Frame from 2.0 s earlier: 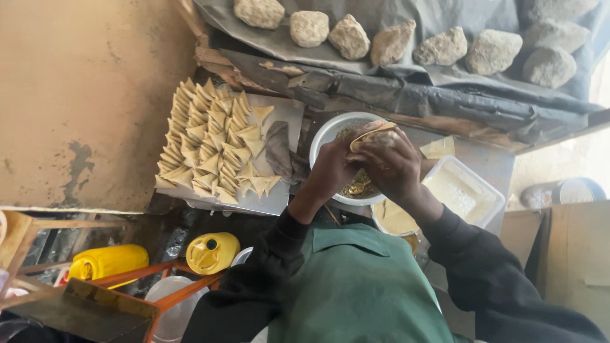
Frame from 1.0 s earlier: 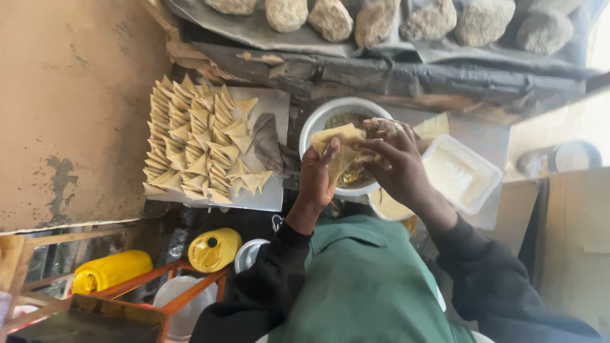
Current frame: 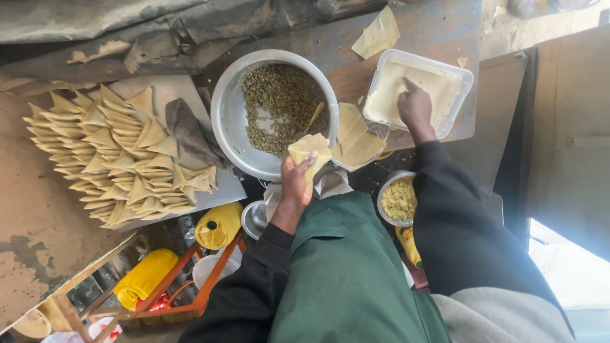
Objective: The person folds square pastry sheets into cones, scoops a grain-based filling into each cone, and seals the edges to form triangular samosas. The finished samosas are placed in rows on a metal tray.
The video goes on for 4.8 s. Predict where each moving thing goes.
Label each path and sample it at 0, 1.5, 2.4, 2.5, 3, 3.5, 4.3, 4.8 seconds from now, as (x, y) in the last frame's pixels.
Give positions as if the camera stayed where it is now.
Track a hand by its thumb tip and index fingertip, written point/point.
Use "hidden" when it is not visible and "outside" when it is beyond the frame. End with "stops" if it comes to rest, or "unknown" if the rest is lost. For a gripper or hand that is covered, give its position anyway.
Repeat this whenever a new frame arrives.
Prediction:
triangular pastry samosa: (309, 156) (270, 189) (271, 209) (273, 210) (239, 212) (265, 210) (200, 229) (153, 133)
left hand: (316, 153)/(312, 135) (267, 212)/(271, 191) (275, 218)/(265, 193) (274, 217)/(267, 195) (214, 223)/(234, 197) (268, 228)/(268, 207) (194, 235)/(197, 224) (156, 133)/(152, 135)
right hand: (406, 92)/(408, 71) (303, 204)/(270, 188) (252, 232)/(236, 209) (244, 227)/(235, 209) (245, 242)/(218, 227) (238, 230)/(220, 197) (197, 222)/(194, 209) (209, 203)/(208, 186)

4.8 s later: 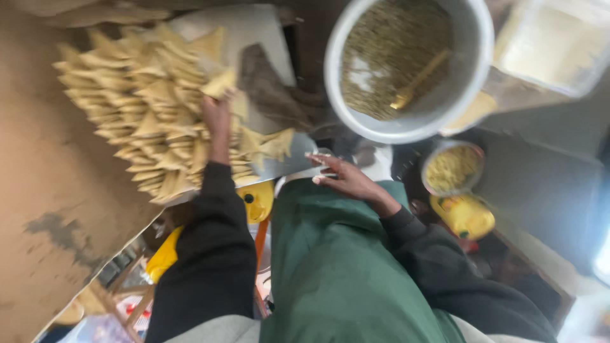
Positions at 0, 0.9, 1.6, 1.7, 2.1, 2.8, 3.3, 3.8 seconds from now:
triangular pastry samosa: (220, 85) (239, 63) stops
triangular pastry samosa: hidden (509, 124) (473, 162) (451, 170) (356, 206) (325, 202) (371, 155) (463, 141)
small gold spoon: (419, 80) (419, 80) (419, 80) (419, 80) (406, 110) (411, 106) (426, 116) (491, 152)
left hand: (231, 85)/(220, 87) (469, 143)/(478, 146) (454, 181)/(463, 157) (439, 193)/(441, 170) (377, 193)/(361, 195) (351, 192)/(327, 188) (385, 165)/(366, 153) (486, 142)/(473, 121)
right hand: (320, 181)/(313, 159) (511, 140)/(512, 135) (488, 180)/(492, 167) (454, 197)/(453, 182) (408, 104)/(412, 103) (417, 112)/(407, 105) (466, 131)/(449, 124) (537, 200)/(530, 197)

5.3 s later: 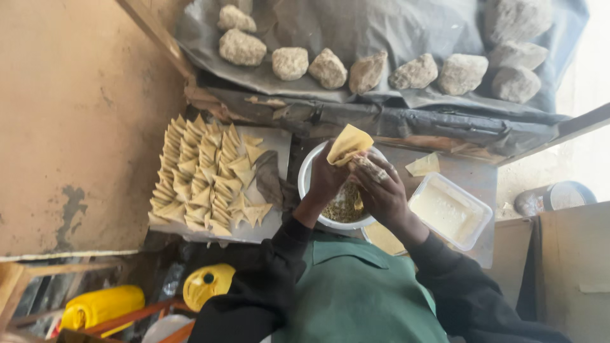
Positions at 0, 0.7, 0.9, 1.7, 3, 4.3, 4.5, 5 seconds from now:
triangular pastry samosa: (348, 146) (337, 147) (336, 145) (374, 169) (414, 190) (386, 193) (391, 186) (386, 205)
left hand: (358, 161)/(352, 142) (337, 170)/(333, 141) (340, 166)/(337, 143) (374, 172)/(375, 165) (412, 197)/(415, 186) (390, 199)/(393, 184) (386, 200)/(390, 186) (382, 216)/(385, 187)
right hand: (360, 182)/(355, 172) (343, 159)/(338, 147) (336, 157)/(335, 144) (393, 186)/(395, 177) (453, 211)/(441, 195) (409, 208)/(406, 178) (398, 222)/(394, 187) (399, 198)/(405, 171)

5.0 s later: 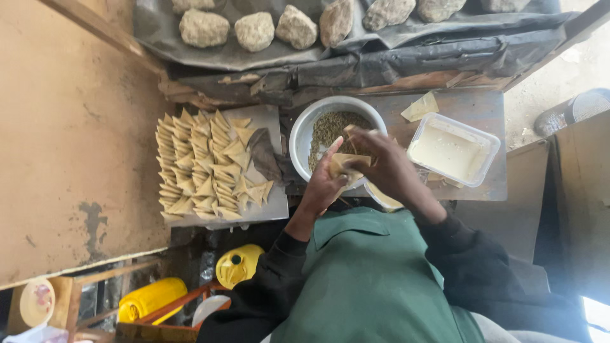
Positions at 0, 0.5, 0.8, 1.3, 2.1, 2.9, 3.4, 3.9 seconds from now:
triangular pastry samosa: (347, 167) (325, 171) (333, 185) (263, 189) (233, 162) (240, 156) stops
triangular pastry samosa: hidden hidden hidden hidden hidden (404, 177) (421, 166) (374, 173)
left hand: (349, 178)/(348, 144) (315, 174)/(327, 161) (325, 184)/(328, 163) (252, 188)/(255, 178) (229, 150)/(228, 152) (364, 197)/(365, 192) (413, 156)/(421, 152) (371, 165)/(375, 154)
right hand: (355, 159)/(356, 127) (325, 181)/(323, 149) (323, 172)/(317, 138) (261, 186)/(259, 165) (336, 209)/(334, 198) (409, 158)/(412, 160) (443, 165)/(442, 158) (384, 176)/(385, 175)

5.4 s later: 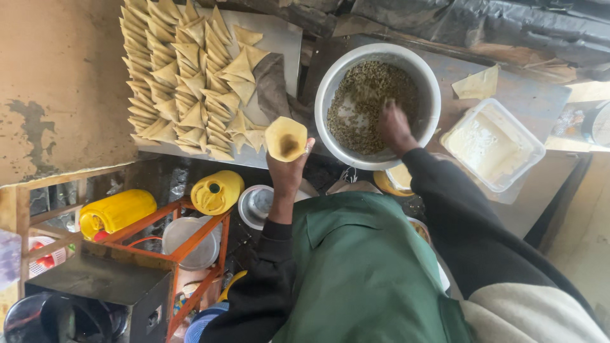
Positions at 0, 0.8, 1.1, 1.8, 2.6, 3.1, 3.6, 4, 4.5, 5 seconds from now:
triangular pastry samosa: (286, 139) (374, 141) (393, 133) (429, 166) (358, 194) (432, 190) (479, 185) (465, 161) (503, 174) (514, 226)
small gold spoon: (389, 107) (393, 111) (401, 122) (387, 133) stops
left hand: (312, 141)/(297, 132) (394, 146)/(384, 127) (394, 133)/(392, 112) (416, 172)/(412, 136) (369, 169)/(372, 147) (408, 162)/(417, 145) (456, 184)/(451, 159) (440, 167)/(434, 149) (469, 177)/(476, 156) (474, 211)/(489, 196)
right hand: (384, 115)/(384, 108) (435, 161)/(423, 138) (455, 183)/(446, 166) (418, 193)/(412, 190) (368, 206)/(372, 196) (440, 196)/(458, 179) (451, 181)/(459, 177) (528, 151)/(542, 137) (532, 184)/(517, 167) (487, 239)/(497, 204)

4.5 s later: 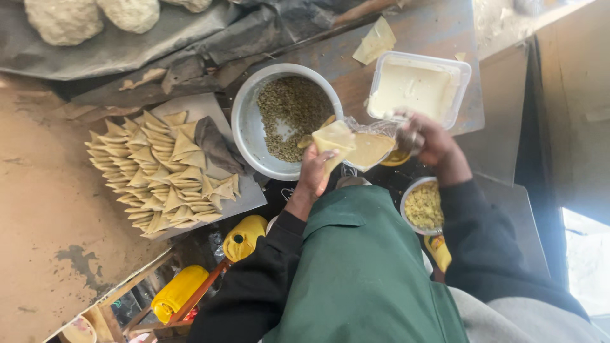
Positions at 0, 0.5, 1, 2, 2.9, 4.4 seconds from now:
triangular pastry samosa: (334, 142) (315, 178) (267, 194) (261, 211) (246, 235) (198, 152)
left hand: (337, 152)/(336, 131) (311, 187)/(319, 169) (269, 206)/(271, 184) (266, 216)/(252, 181) (246, 233)/(255, 221) (213, 189)/(219, 192)
right hand: (411, 124)/(398, 114) (350, 201)/(328, 172) (302, 185)/(284, 177) (274, 214)/(257, 186) (232, 222)/(218, 199) (400, 112)/(398, 104)

